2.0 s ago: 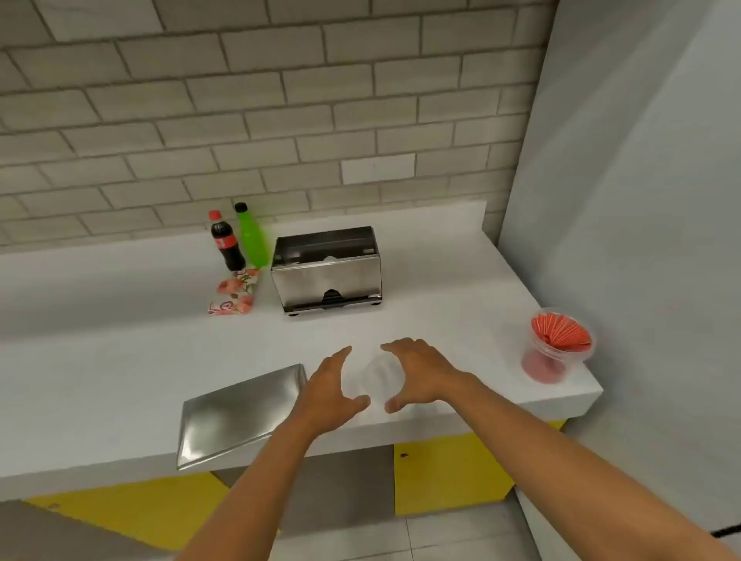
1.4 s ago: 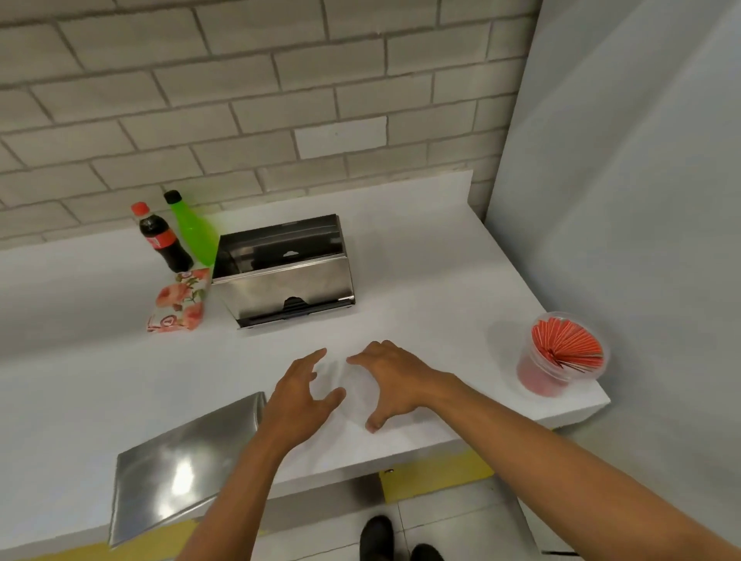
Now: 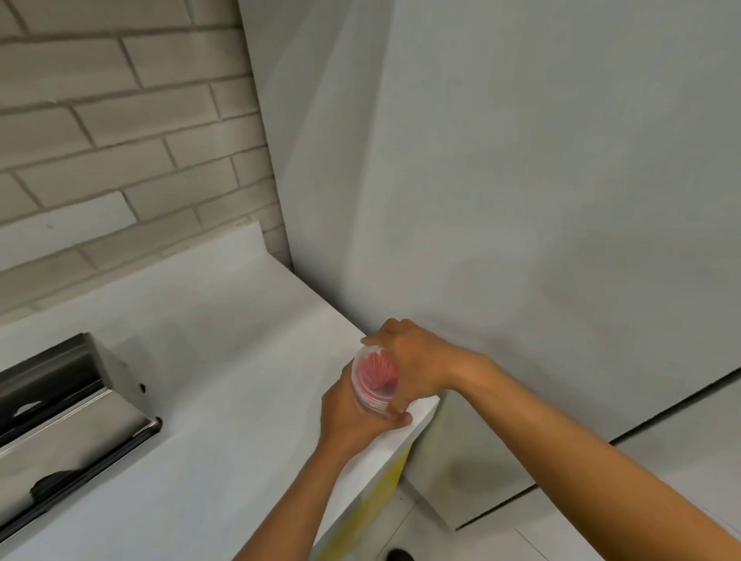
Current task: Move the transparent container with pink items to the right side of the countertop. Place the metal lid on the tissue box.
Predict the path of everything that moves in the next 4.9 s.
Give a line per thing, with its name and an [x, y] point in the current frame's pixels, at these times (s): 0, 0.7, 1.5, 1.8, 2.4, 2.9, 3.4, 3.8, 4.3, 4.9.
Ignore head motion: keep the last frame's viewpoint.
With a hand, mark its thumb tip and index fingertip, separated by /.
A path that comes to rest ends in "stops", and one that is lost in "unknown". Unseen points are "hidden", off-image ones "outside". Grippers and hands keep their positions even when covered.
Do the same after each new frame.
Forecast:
clear round plastic lid: [376, 371] [377, 380] [377, 376] [382, 378] [383, 377] [383, 375] [395, 365] stops
left hand: [420, 420]/[381, 366] [412, 418]/[378, 371] [412, 420]/[376, 367] [412, 417]/[380, 367] [409, 422]/[376, 371] [407, 437]/[369, 368] [232, 456]/[222, 434] outside outside outside
right hand: [391, 412]/[363, 335] [408, 416]/[352, 354] [387, 415]/[360, 343] [405, 421]/[355, 338] [392, 421]/[356, 349] [387, 426]/[350, 338] [214, 447]/[189, 414] outside outside outside

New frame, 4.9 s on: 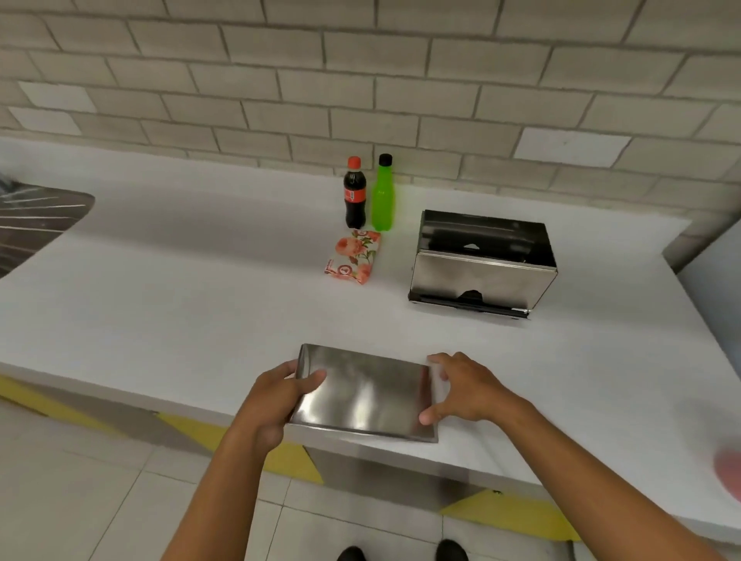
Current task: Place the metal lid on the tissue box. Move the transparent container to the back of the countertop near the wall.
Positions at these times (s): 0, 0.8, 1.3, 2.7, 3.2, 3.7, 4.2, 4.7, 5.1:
clear plastic container with pink straws: [729, 472] [729, 472] [729, 472] [729, 472] [729, 472] [729, 472] [729, 472] outside outside
rectangular metal lid: [366, 392] [481, 278] [500, 235] [483, 244] [482, 243] [497, 237] [487, 238] stops
left hand: [327, 376]/[322, 366] [446, 253]/[436, 253] [475, 203]/[447, 229] [452, 210]/[428, 232] [455, 209]/[432, 232] [515, 209]/[495, 183] [721, 404]/[716, 297] outside outside
right hand: [417, 420]/[427, 354] [542, 296]/[553, 282] [555, 238]/[559, 241] [530, 238]/[542, 252] [533, 238]/[543, 258] [604, 263]/[624, 261] outside outside outside

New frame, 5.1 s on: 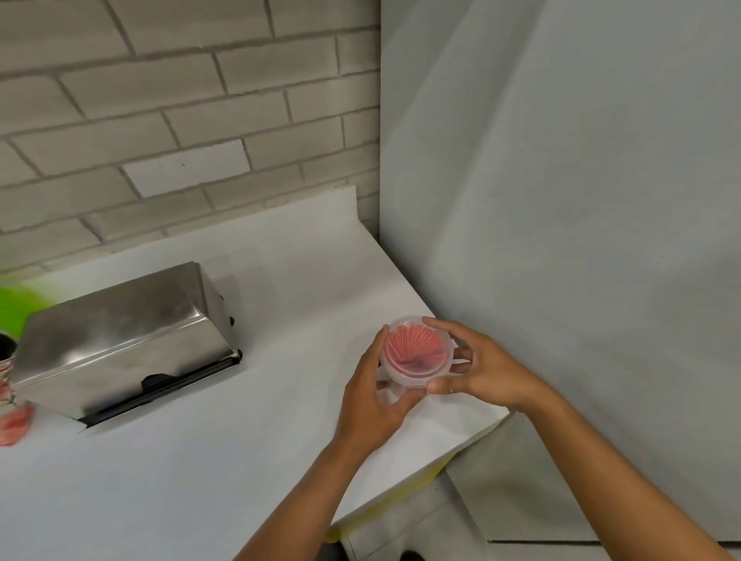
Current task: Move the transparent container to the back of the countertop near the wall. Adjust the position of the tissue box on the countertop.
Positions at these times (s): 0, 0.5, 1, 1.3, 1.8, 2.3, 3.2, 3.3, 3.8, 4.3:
clear plastic container with pink straws: [415, 359] [330, 303] [302, 259] [294, 243] [292, 237] stops
clear round plastic lid: [416, 348] [333, 294] [301, 249] [291, 232] [289, 225] [288, 221] [282, 223] stops
rectangular metal lid: [110, 323] [110, 323] [110, 323] [110, 323] [110, 323] [110, 323] [110, 323] [110, 323] [109, 320] [128, 295]
stainless steel tissue box: [131, 355] [131, 355] [131, 355] [131, 355] [131, 355] [131, 355] [131, 355] [131, 355] [132, 358] [148, 332]
left hand: [431, 383]/[389, 326] [342, 325]/[306, 279] [312, 276]/[277, 236] [303, 249]/[268, 215] [296, 244]/[263, 218] [306, 254]/[248, 223] [106, 364]/[16, 283] [95, 391]/[7, 301] [110, 380]/[39, 314] [124, 348]/[62, 285]
right hand: [425, 388]/[423, 321] [335, 321]/[333, 269] [313, 273]/[306, 229] [304, 255]/[295, 217] [301, 247]/[293, 209] [304, 254]/[311, 209] [133, 340]/[143, 246] [129, 358]/[138, 260] [139, 368]/[150, 277] [167, 330]/[164, 258]

